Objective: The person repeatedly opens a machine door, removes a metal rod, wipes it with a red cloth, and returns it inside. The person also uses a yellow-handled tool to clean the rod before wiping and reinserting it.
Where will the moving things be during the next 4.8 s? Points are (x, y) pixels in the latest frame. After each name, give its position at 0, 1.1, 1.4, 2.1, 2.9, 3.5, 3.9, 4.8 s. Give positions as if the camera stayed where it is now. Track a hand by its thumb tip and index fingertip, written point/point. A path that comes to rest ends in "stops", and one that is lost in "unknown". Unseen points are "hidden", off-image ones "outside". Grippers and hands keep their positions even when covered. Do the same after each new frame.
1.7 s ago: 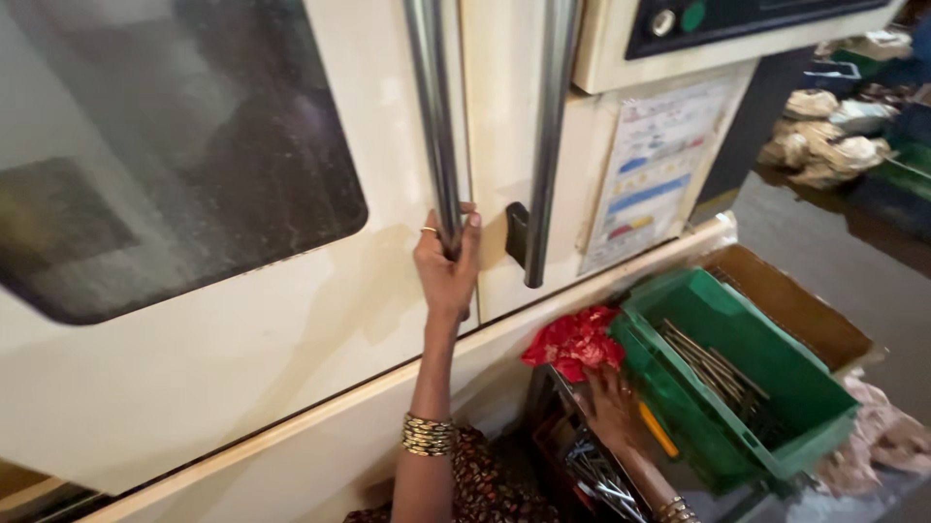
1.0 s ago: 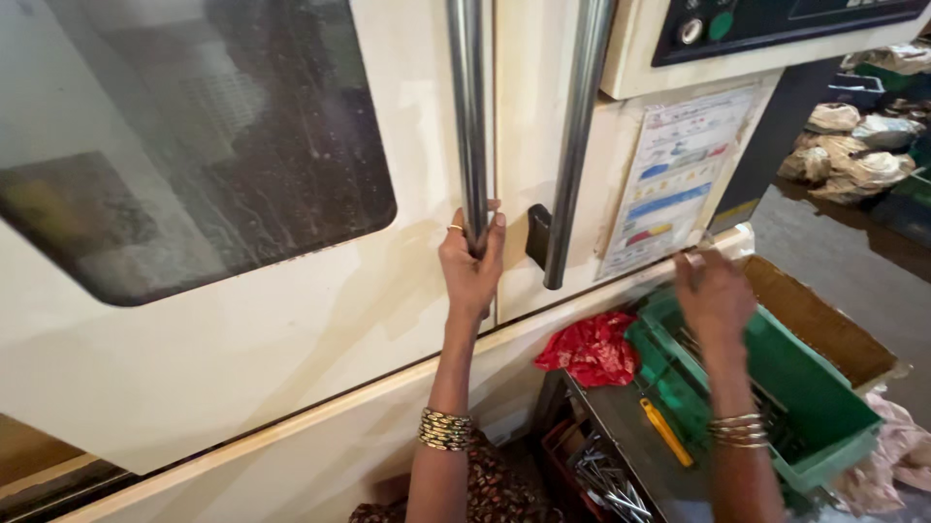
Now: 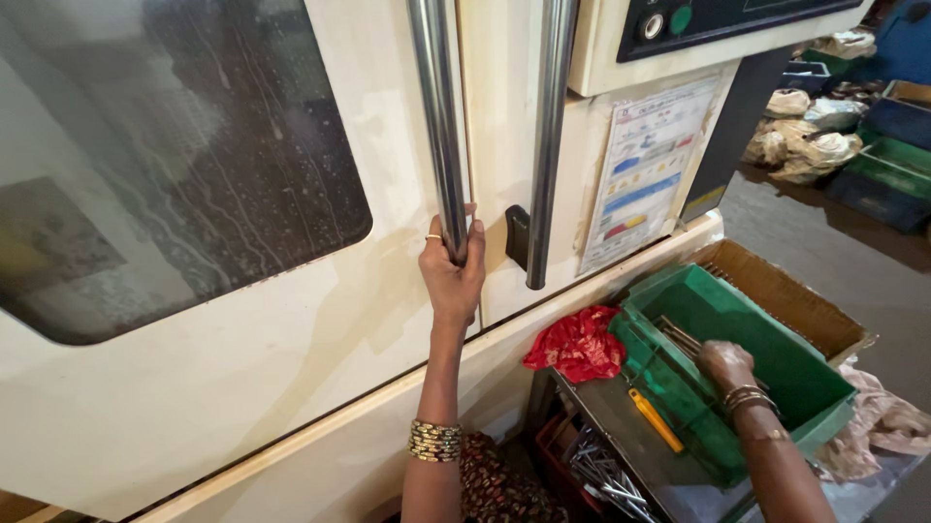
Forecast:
red patterned cloth: (577, 344) (577, 344) (577, 344) (581, 352) (570, 347) (529, 390) (553, 393) (535, 417)
short hollow metal rod: (684, 340) (584, 327) (557, 347) (548, 361) (573, 400) (561, 375) (571, 344) (469, 389)
left hand: (477, 223)/(472, 211) (580, 356)/(565, 339) (556, 374)/(567, 396) (551, 383)/(550, 400) (576, 418)/(575, 462) (568, 426)/(559, 422) (536, 421)/(494, 391) (453, 377)/(482, 372)
right hand: (700, 353)/(703, 354) (602, 291)/(593, 290) (576, 305)/(576, 310) (588, 370)/(586, 343) (596, 337)/(588, 322) (574, 369)/(551, 365) (560, 395)/(542, 376) (515, 438)/(506, 415)

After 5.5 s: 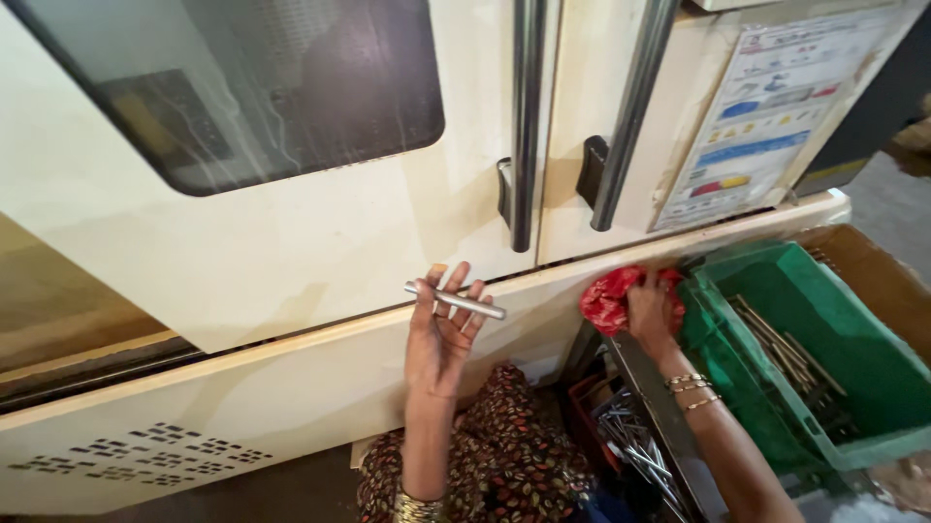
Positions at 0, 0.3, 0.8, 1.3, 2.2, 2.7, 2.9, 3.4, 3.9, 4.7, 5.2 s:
cream sliding machine door with window: (313, 123) (313, 123) (313, 123) (313, 123) (313, 123) (313, 123) (313, 123) (313, 123) (315, 108) (246, 144) (144, 161)
short hollow metal rod: (455, 301) (465, 302) (541, 306) (744, 281) (727, 287) (733, 289) (729, 286) (729, 282) (737, 282) (779, 275) (695, 318)
left hand: (425, 284)/(444, 274) (485, 299)/(494, 279) (545, 315)/(543, 279) (524, 140)/(506, 116) (566, 120)/(568, 148) (568, 122)/(572, 140) (563, 125)/(569, 139) (565, 121)/(568, 140) (565, 99)/(562, 126) (478, 135)/(481, 151) (357, 144)/(376, 171)
right hand: (634, 303)/(639, 289) (632, 302)/(637, 287) (538, 331)/(525, 318) (739, 270)/(752, 283) (717, 283)/(731, 293) (719, 282)/(735, 295) (721, 281)/(736, 294) (718, 275)/(735, 290) (724, 278)/(734, 292) (772, 254)/(779, 274) (645, 363)/(657, 340)

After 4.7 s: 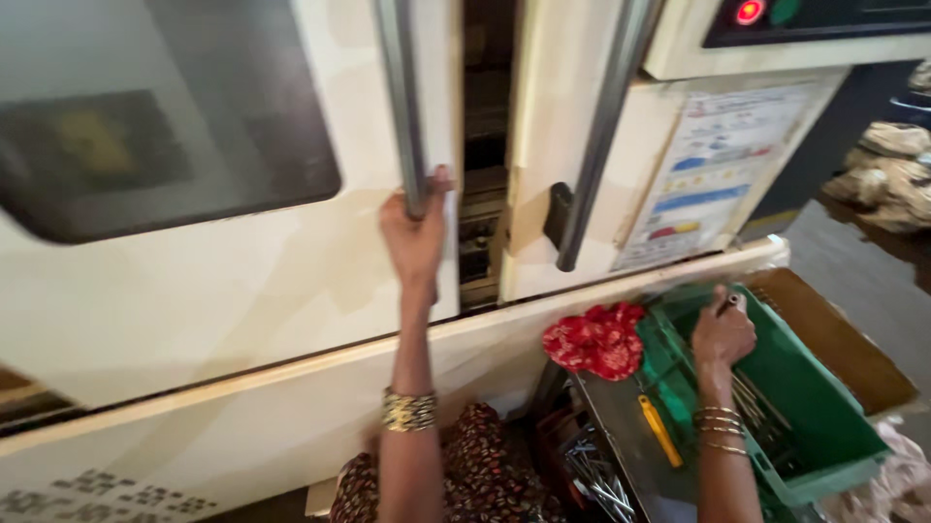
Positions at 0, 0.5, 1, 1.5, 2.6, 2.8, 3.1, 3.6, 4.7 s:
cream sliding machine door with window: (211, 177) (101, 195) outside outside outside outside stops
short hollow metal rod: (726, 305) (673, 349) (616, 395) stops
shiny steel bar stock: hidden hidden (265, 94) (265, 94) (283, 87) (287, 85) (298, 85) (287, 80) (297, 80)
left hand: (441, 175)/(445, 189) (322, 183)/(342, 208) (197, 203)/(224, 226) (132, 218)/(166, 239) (91, 228)/(103, 255) (93, 230)/(104, 255) (93, 231)/(103, 255) (82, 234)/(94, 261) (44, 239)/(56, 266)
right hand: (720, 286)/(726, 303) (608, 391)/(619, 368) (593, 396)/(624, 365) (482, 355)/(488, 326) (295, 81)/(296, 90) (290, 82)/(293, 97) (317, 76)/(315, 87) (309, 74)/(307, 91) (319, 106)/(326, 104)

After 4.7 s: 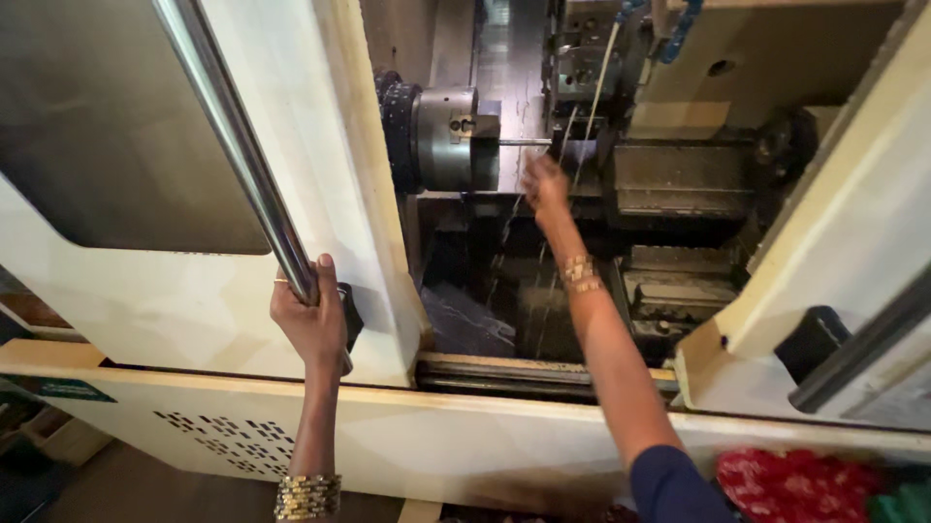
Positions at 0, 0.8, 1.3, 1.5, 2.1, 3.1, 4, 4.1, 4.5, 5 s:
cream sliding machine door with window: (167, 211) (354, 252) (382, 253) (417, 234) (470, 220) (509, 224) (506, 205) stops
red patterned cloth: (797, 485) (797, 485) (797, 485) (797, 485) (797, 485) (797, 485) (642, 512) outside outside (618, 520)
left hand: (322, 255)/(321, 276) (329, 235)/(341, 254) (454, 264)/(445, 285) (541, 289)/(532, 293) (693, 307)/(680, 305) (740, 325)/(724, 305) outside/(634, 493) (625, 519)/(624, 495) (603, 514)/(618, 499) outside/(588, 461)
right hand: (529, 158)/(535, 157) outside outside outside/(867, 278) outside/(850, 309) (836, 374)/(854, 347) outside/(691, 505) outside/(658, 522) outside outside/(659, 499)

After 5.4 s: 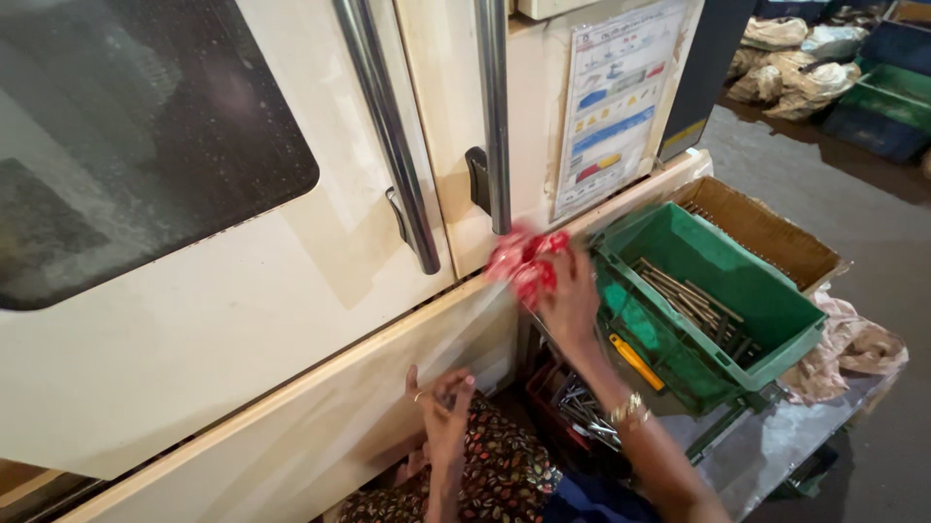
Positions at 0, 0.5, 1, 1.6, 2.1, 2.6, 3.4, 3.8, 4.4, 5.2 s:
red patterned cloth: (528, 263) (576, 272) (558, 276) stops
short hollow metal rod: hidden hidden hidden (527, 288) (486, 293) (473, 345) (614, 193) (595, 210) (588, 210) (586, 215)
left hand: (470, 382)/(419, 365) (460, 383)/(437, 365) (446, 388)/(441, 373) (445, 390)/(443, 376) (432, 392)/(430, 379) (430, 390)/(426, 377) (375, 354)/(367, 340) (405, 211)/(360, 176) (428, 157)/(428, 154) (421, 158)/(415, 148)
right hand: (545, 287)/(548, 263) (534, 306)/(542, 281) (591, 322)/(593, 324) (534, 300)/(541, 285) (513, 288)/(499, 280) (487, 337)/(486, 326) (622, 182)/(626, 191) (585, 212)/(589, 212) (580, 211)/(593, 221) (576, 210)/(588, 228)

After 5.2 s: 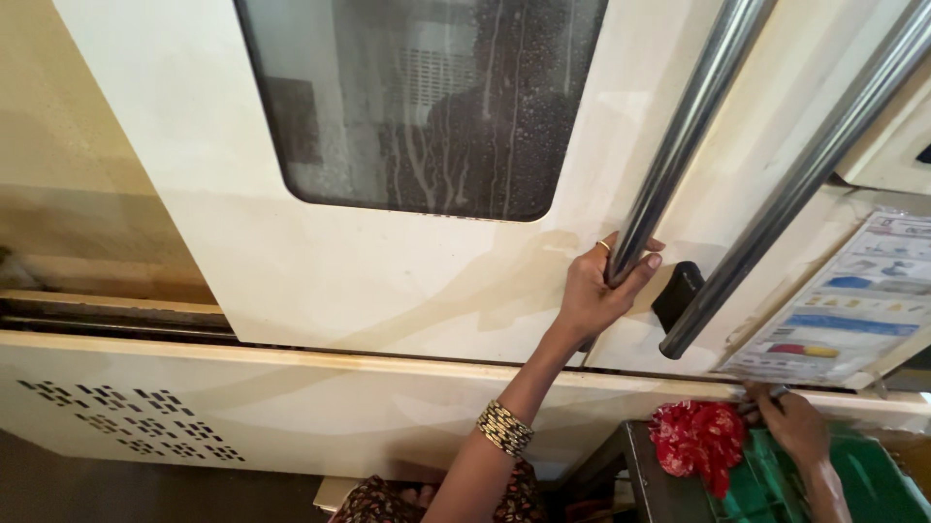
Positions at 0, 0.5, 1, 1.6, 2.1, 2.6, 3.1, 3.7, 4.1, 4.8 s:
cream sliding machine door with window: (422, 174) (422, 174) (422, 174) (422, 174) (422, 174) (422, 174) (422, 174) (422, 174) (413, 174) (360, 155)
left hand: (657, 259)/(654, 246) (658, 260)/(656, 245) (657, 259)/(655, 246) (655, 262)/(654, 247) (656, 263)/(653, 248) (656, 264)/(655, 250) (656, 265)/(655, 251) (650, 254)/(647, 249) (649, 252)/(641, 248) (578, 238)/(577, 236)
right hand: (747, 380)/(747, 405) (738, 379)/(740, 409) (736, 380)/(740, 406) (738, 383)/(743, 406) (738, 386)/(742, 410) (737, 387)/(748, 418) (734, 388)/(744, 419) (734, 388)/(743, 415) (735, 389)/(743, 410) (744, 399)/(751, 415)

